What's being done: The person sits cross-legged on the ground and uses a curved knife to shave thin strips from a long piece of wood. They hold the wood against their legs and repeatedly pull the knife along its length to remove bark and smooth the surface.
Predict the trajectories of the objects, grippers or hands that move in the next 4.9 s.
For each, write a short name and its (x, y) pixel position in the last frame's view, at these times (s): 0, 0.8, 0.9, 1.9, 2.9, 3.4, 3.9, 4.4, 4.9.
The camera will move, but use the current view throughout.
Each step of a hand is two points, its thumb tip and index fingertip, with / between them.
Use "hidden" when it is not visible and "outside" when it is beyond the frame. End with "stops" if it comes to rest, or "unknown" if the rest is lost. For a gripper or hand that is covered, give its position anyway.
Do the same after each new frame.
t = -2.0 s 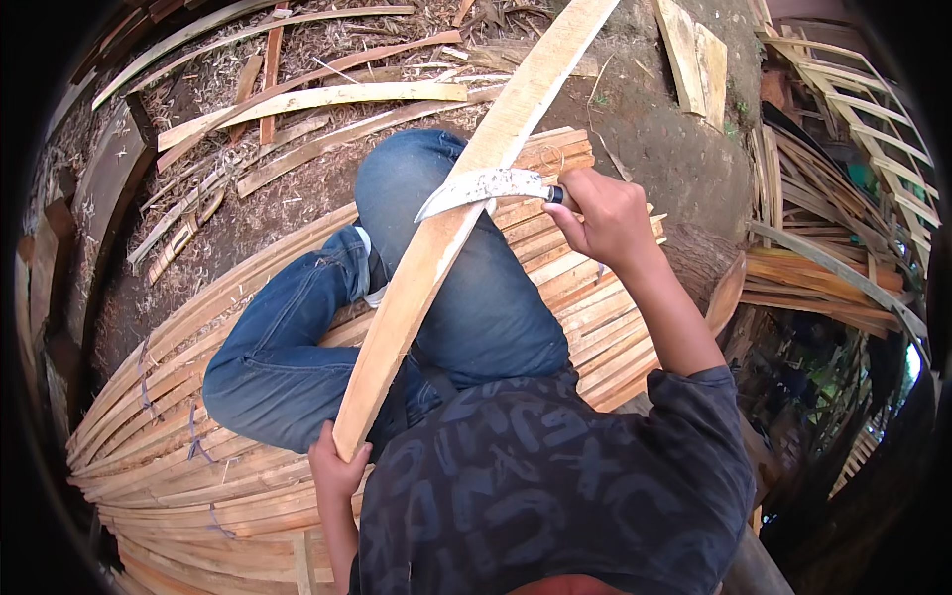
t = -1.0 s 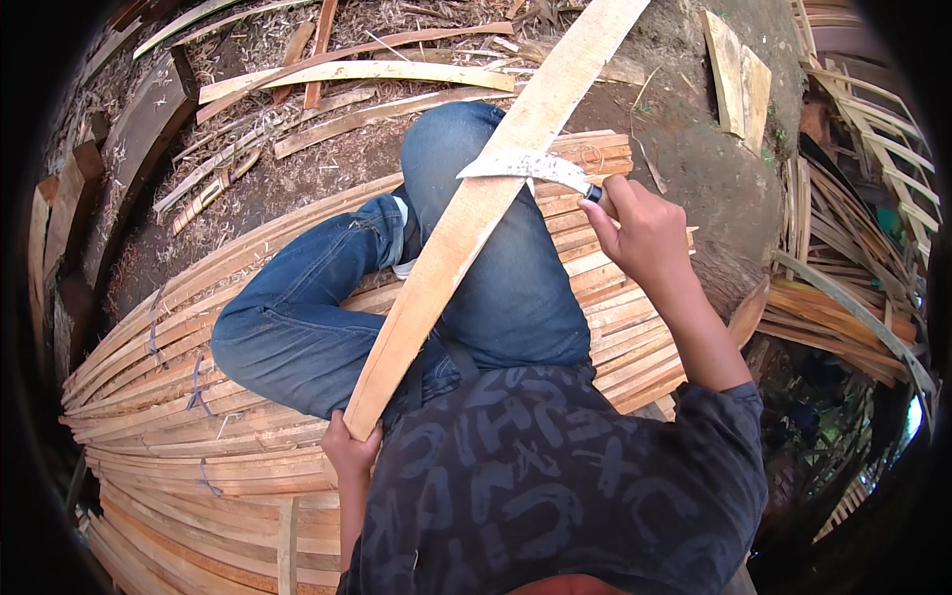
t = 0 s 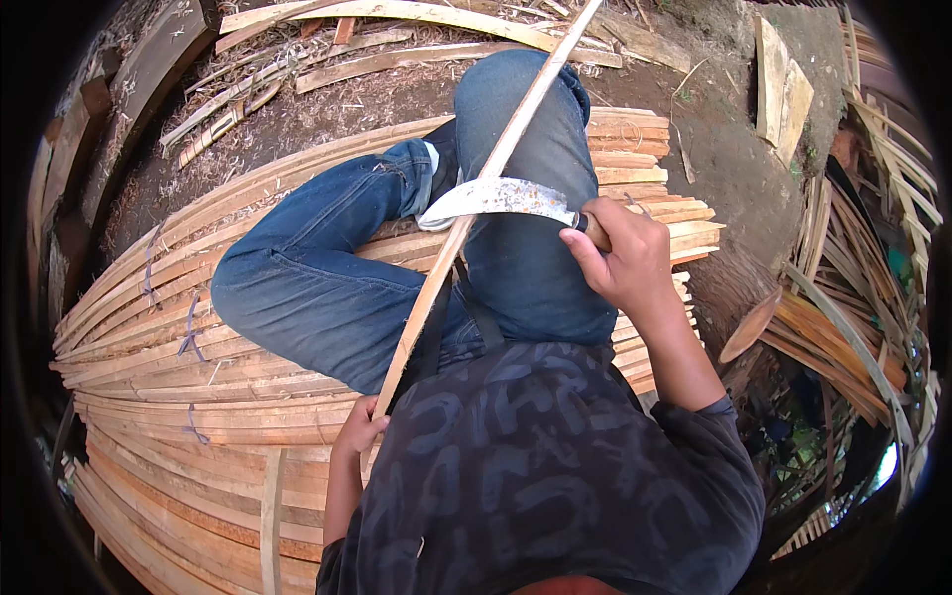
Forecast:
long pale wooden slat: (476, 198) (490, 188) (486, 197) (492, 195) (484, 190) (479, 199) (368, 203) (337, 206) (351, 228)
curved knife: (528, 199) (555, 147) (525, 158) (516, 160) (790, 49) (563, 144) (510, 122) (344, 243) (368, 202)
left hand: (393, 416)/(393, 410) (379, 407)/(386, 408) (379, 410)/(386, 408) (373, 400)/(387, 406) (371, 399)/(392, 399) (368, 387)/(390, 408) (369, 381)/(368, 383) (372, 355)/(347, 357) (373, 352)/(350, 356)
right hand: (557, 233)/(589, 226) (603, 174)/(640, 176) (559, 195)/(601, 190) (553, 192)/(598, 194) (793, 82)/(801, 112) (558, 186)/(580, 190) (518, 175)/(526, 166) (383, 272)/(387, 247) (411, 220)/(425, 198)

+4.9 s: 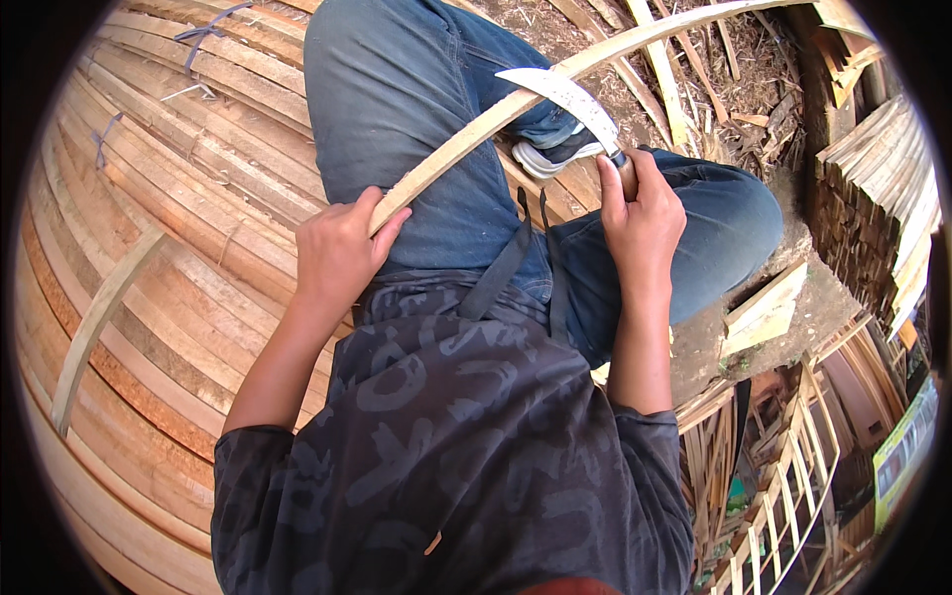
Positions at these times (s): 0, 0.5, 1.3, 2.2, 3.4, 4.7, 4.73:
long pale wooden slat: (521, 100) (530, 102) (492, 101) (471, 111) (485, 112) (514, 128) (514, 128)
curved knife: (582, 107) (731, 119) (541, 121) (539, 107) (630, 87) (554, 172) (554, 173)
left hand: (404, 216)/(373, 198) (399, 215)/(369, 210) (383, 238)/(366, 225) (388, 226)/(371, 216) (392, 227)/(376, 223) (427, 244)/(386, 203) (427, 244)/(386, 203)
right hand: (601, 160)/(625, 160) (700, 150)/(696, 161) (562, 161)/(590, 161) (548, 161)/(584, 162) (613, 115)/(634, 121) (571, 215)/(608, 220) (568, 218)/(607, 223)

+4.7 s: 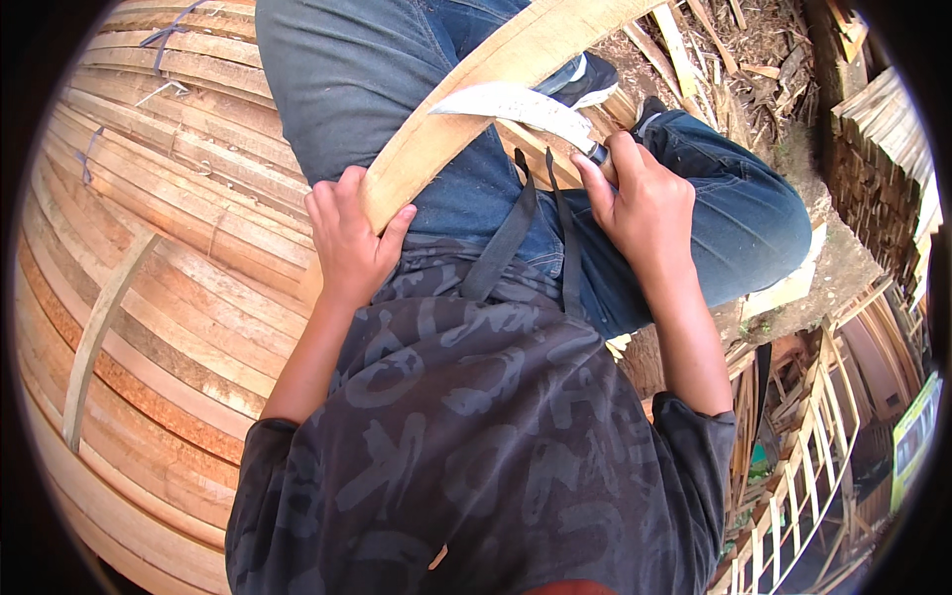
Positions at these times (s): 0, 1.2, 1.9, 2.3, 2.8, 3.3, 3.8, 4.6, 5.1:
long pale wooden slat: (498, 71) (482, 80) (494, 81) (520, 89) (541, 72) (538, 85) (551, 96) (579, 74) (572, 75)
curved knife: (547, 115) (570, 93) (543, 126) (785, 156) (549, 142) (570, 141) (607, 152) (611, 144) (633, 146)
right hand: (569, 163)/(614, 167) (588, 147)/(624, 151) (532, 186)/(550, 215) (756, 163)/(742, 200) (537, 211)/(561, 232) (561, 211)/(582, 235) (595, 225)/(607, 246) (634, 222)/(636, 257) (660, 238)/(661, 271)

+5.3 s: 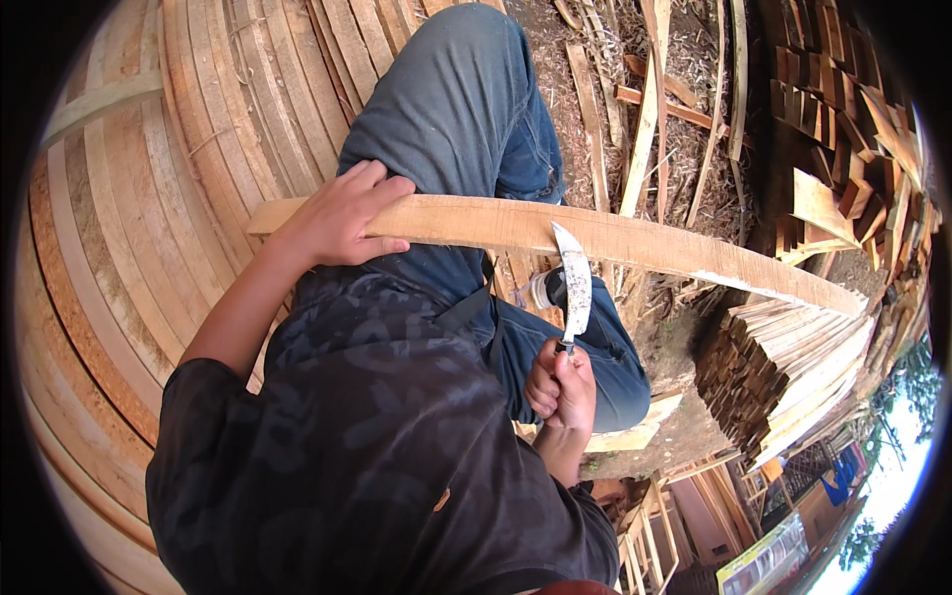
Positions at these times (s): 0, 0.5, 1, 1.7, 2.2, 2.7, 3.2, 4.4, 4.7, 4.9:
long pale wooden slat: (568, 231) (573, 211) (569, 201) (567, 203) (564, 192) (562, 200) (563, 197) (563, 177) stops
curved knife: (577, 292) (562, 266) (529, 253) (746, 366) (569, 246) (665, 295) (554, 253) (574, 221) (560, 212) (567, 218)
right hand: (566, 350)/(554, 373) (535, 312)/(538, 342) (502, 295)/(509, 325) (723, 358)/(702, 378) (557, 294)/(552, 326) (620, 309)/(601, 330) (550, 303)/(544, 333) (554, 263)/(576, 255) (551, 264)/(569, 250) (552, 264)/(568, 256)

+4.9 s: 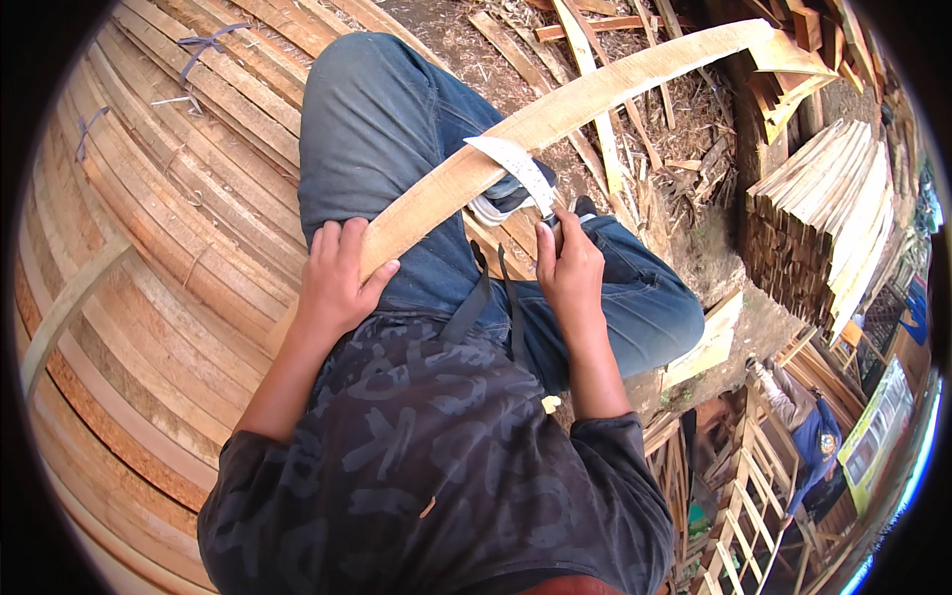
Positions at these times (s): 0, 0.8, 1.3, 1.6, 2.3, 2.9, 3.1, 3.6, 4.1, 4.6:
long pale wooden slat: (509, 141) (503, 140) (502, 147) (503, 147) (502, 149) (493, 148) (495, 153) (496, 152) (496, 155) (491, 149)
curved knife: (533, 178) (540, 181) (538, 204) (637, 191) (644, 194) (539, 184) (724, 253) (565, 176) (603, 190) (547, 176)
right hand: (539, 228)/(551, 214) (540, 220)/(562, 221) (530, 239)/(530, 257) (592, 205)/(587, 216) (602, 206)/(591, 224) (542, 214)/(544, 239) (713, 232)/(693, 241) (578, 212)/(575, 237) (584, 239)/(581, 204) (548, 224)/(563, 204)

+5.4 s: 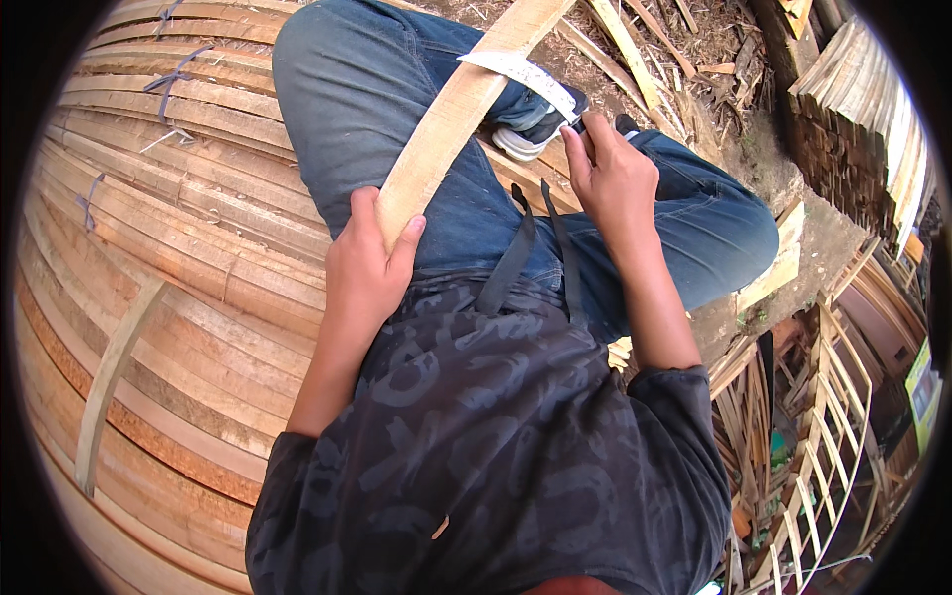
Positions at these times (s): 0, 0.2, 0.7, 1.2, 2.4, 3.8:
long pale wooden slat: (469, 92) (471, 95) (462, 96) (456, 102) (458, 116) (458, 117)
curved knife: (546, 86) (569, 71) (657, 70) (549, 78) (581, 91) (568, 97)
right hand: (563, 132)/(583, 130) (584, 112)/(602, 114) (652, 91)/(663, 98) (557, 112)/(585, 115) (572, 115)/(596, 115) (567, 121)/(568, 140)

